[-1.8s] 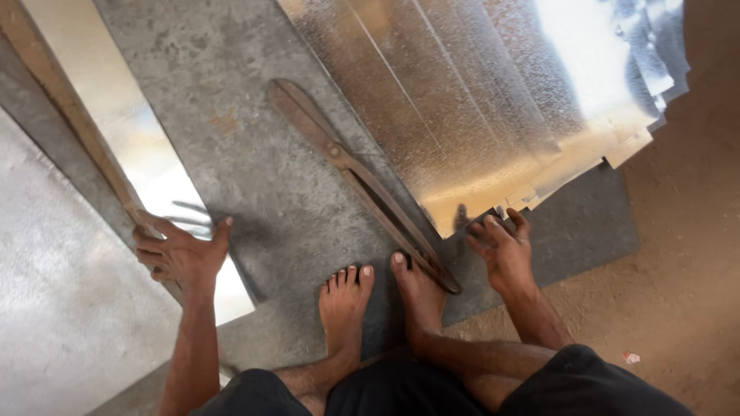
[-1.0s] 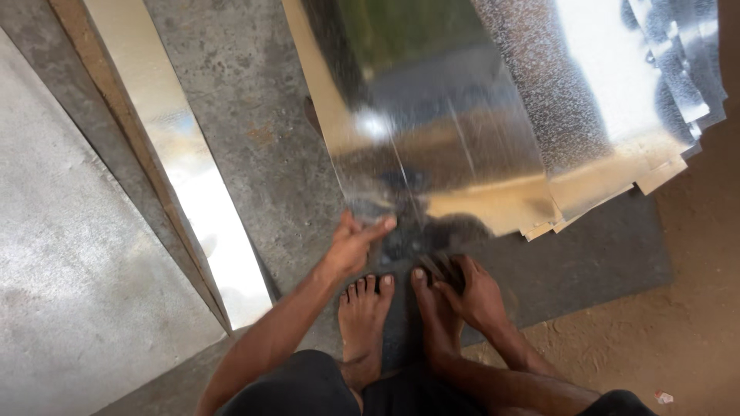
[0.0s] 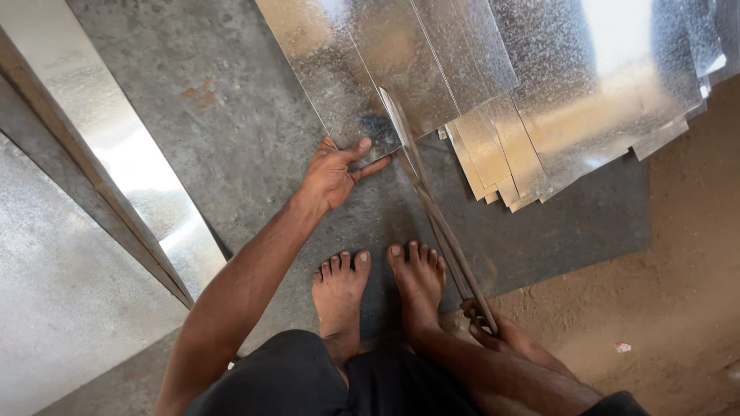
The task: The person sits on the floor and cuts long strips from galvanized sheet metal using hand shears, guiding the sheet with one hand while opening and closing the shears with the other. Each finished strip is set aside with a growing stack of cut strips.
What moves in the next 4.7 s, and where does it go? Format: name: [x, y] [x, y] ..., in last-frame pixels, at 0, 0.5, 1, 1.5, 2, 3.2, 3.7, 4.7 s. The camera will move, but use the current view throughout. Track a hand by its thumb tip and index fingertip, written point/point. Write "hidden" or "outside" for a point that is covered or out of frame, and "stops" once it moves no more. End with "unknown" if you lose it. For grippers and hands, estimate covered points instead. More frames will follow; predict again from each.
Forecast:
long rusty hand shears: [423, 194] [425, 190] [426, 191] [423, 193] [422, 195] [405, 156] [385, 116] [333, 49]
scribed galvanized metal sheet: [393, 58] [404, 78] [400, 70] [395, 63] [401, 78] [417, 82] [419, 75] [392, 50]
long galvanized metal strip: hidden hidden hidden hidden hidden [348, 139] [334, 135] [301, 112]
left hand: [369, 141]/[361, 125] [368, 141]/[359, 123] [369, 137]/[362, 122] [366, 139]/[360, 128] [381, 178]/[383, 171] [372, 180]/[373, 172] [379, 194]/[383, 180] [369, 204]/[376, 204]
right hand: [474, 326]/[466, 308] [470, 316]/[465, 299] [473, 310]/[472, 296] [471, 311]/[478, 317] [463, 300]/[472, 310] [454, 278]/[457, 259] [450, 262]/[453, 236] [416, 213]/[416, 193]

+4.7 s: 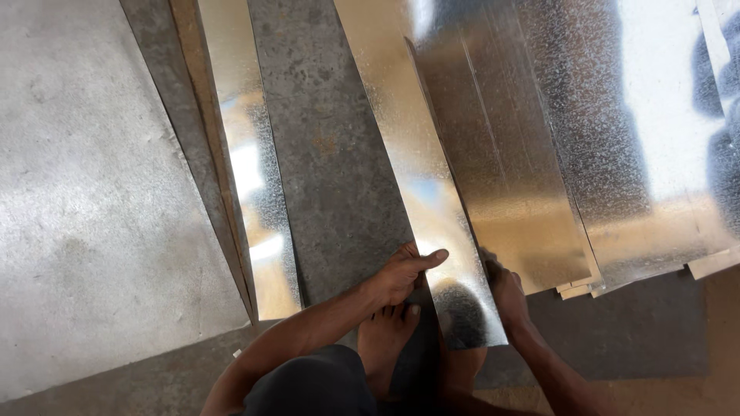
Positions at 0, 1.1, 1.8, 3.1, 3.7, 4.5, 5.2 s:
long rusty hand shears: [437, 129] [461, 164] [457, 150] [414, 209] [457, 288] [472, 263] [464, 252]
scribed galvanized metal sheet: [491, 139] [487, 126] [498, 137] [483, 184] [418, 160] [421, 136] [432, 152]
long galvanized metal strip: [414, 168] [427, 186] [432, 191] [265, 181] stops
left hand: [445, 252]/[449, 255] [451, 269]/[448, 280] [466, 285]/[438, 305] [410, 315]/[411, 289] [418, 261]/[421, 253] [419, 179]/[411, 166] [424, 196]/[426, 188]
right hand: [477, 274]/[478, 258] [446, 183]/[437, 187] [444, 132]/[415, 147] [552, 225]/[575, 240] [451, 315]/[475, 293] [504, 388]/[498, 370] [494, 371]/[490, 359]

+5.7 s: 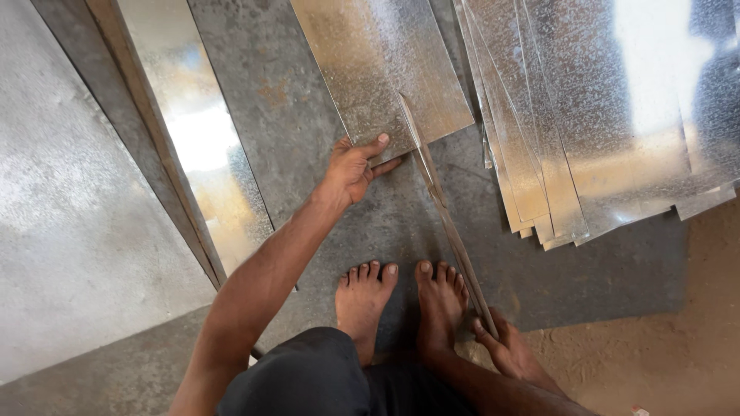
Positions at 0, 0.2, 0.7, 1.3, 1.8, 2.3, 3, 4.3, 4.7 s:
long rusty hand shears: [439, 201] [438, 200] [439, 200] [442, 206] [439, 199] [433, 192] [427, 152] [392, 59] [382, 38]
scribed galvanized metal sheet: [387, 67] [388, 64] [397, 80] [405, 90] [414, 100] [425, 111] [426, 102] [413, 76] [413, 72]
long galvanized metal strip: hidden hidden hidden hidden hidden [386, 163] [387, 153] [379, 131] [382, 129]
left hand: [386, 133]/[384, 124] [388, 135]/[384, 123] [399, 176]/[393, 164] [414, 216]/[414, 205] [391, 167]/[391, 162] [410, 220]/[412, 214] [401, 198]/[405, 192] [397, 184]/[396, 187] [397, 182]/[400, 190]
right hand: [473, 319]/[473, 316] [476, 321]/[483, 329] [475, 317]/[477, 301] [475, 315]/[476, 319] [470, 313]/[484, 330] [472, 314]/[475, 313] [477, 310]/[482, 279] [445, 238]/[459, 202] [440, 217]/[442, 185]

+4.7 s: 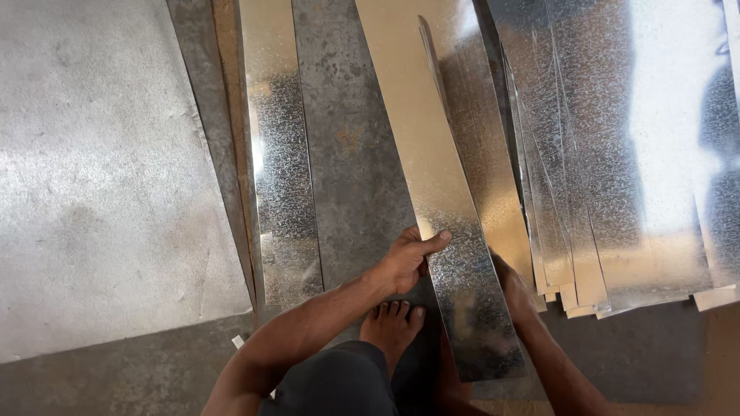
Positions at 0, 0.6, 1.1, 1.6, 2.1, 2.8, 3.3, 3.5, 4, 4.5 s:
long rusty hand shears: [446, 113] [455, 162] [480, 240] [473, 220] [467, 207] [460, 180] [430, 196] stops
scribed galvanized metal sheet: [476, 144] [501, 188] [498, 212] [491, 208] [486, 201] [484, 220] [484, 220] [489, 233] [493, 212] [295, 149]
long galvanized metal strip: [439, 185] [388, 206] [445, 243] [448, 245] [441, 235] [437, 242] [316, 204] [284, 168] [282, 175] hidden
left hand: [446, 231]/[447, 239] [380, 186]/[398, 200] [438, 226]/[450, 240] [448, 250]/[447, 249] [443, 253]/[446, 256] [443, 262]/[447, 260] [318, 142]/[315, 130] [280, 117]/[269, 118] [411, 270]/[410, 236] [298, 219]/[283, 197]
right hand: [478, 269]/[481, 241] [476, 278]/[487, 271] [507, 367]/[515, 375] [497, 346]/[499, 342] [497, 337]/[498, 336] [477, 298]/[482, 288] [459, 330]/[478, 320] [516, 355]/[563, 341] [561, 336]/[562, 340] [559, 228]/[596, 209]

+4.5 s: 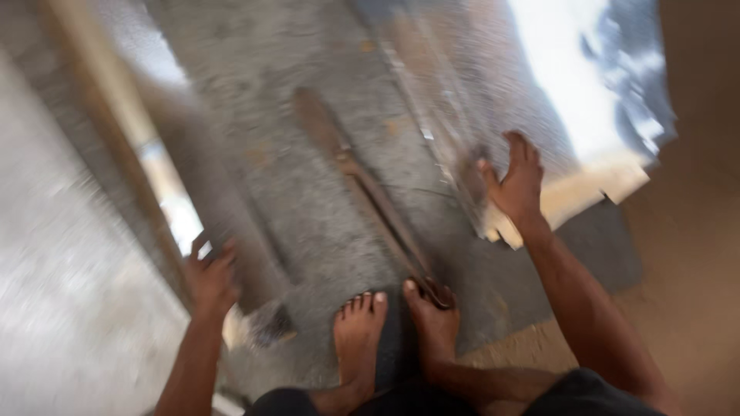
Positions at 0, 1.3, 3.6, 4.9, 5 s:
long rusty hand shears: [353, 173] [353, 173] hidden [416, 219] [420, 209]
wide galvanized metal sheet: hidden [517, 71] hidden [365, 89] [351, 93]
left hand: [232, 243]/[209, 226] [315, 232]/[308, 216] unknown
right hand: [477, 163]/[502, 133] [605, 191]/[622, 196] [480, 409]/[483, 405] [439, 267]/[452, 242] [454, 272]/[468, 250]

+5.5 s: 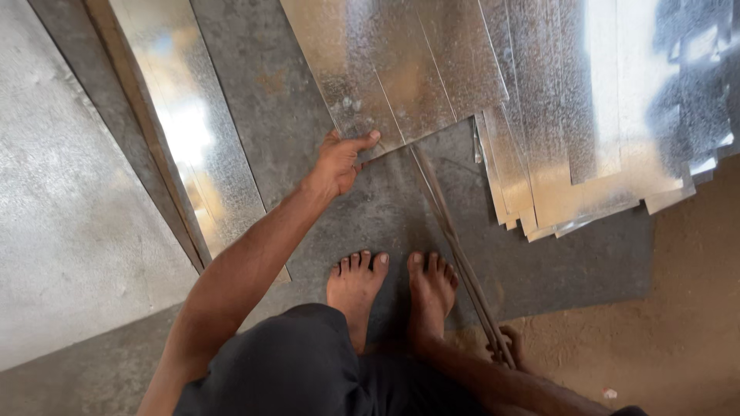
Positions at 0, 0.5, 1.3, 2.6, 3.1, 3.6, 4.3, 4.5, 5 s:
long rusty hand shears: [444, 220] [435, 209] [434, 209] [432, 201] [425, 187] [400, 123] [374, 58] [378, 66] [386, 95]
wide galvanized metal sheet: [399, 67] [412, 89] [407, 79] [412, 108] [414, 119] [415, 95] [409, 81] [408, 74] [426, 72]
left hand: [382, 126]/[364, 115] [386, 139]/[385, 128] [384, 135]/[379, 127] [382, 172]/[385, 167] [401, 207]/[403, 201] [400, 203]/[404, 196] [410, 207]/[410, 212] [408, 206]/[410, 202] [312, 162]/[329, 160]
right hand: [466, 323]/[468, 303] [479, 341]/[471, 324] [479, 332]/[490, 346] [475, 321]/[487, 335] [472, 303]/[479, 310] [461, 273]/[462, 244] [448, 233]/[446, 205] [440, 225]/[439, 196] [434, 211]/[446, 209]

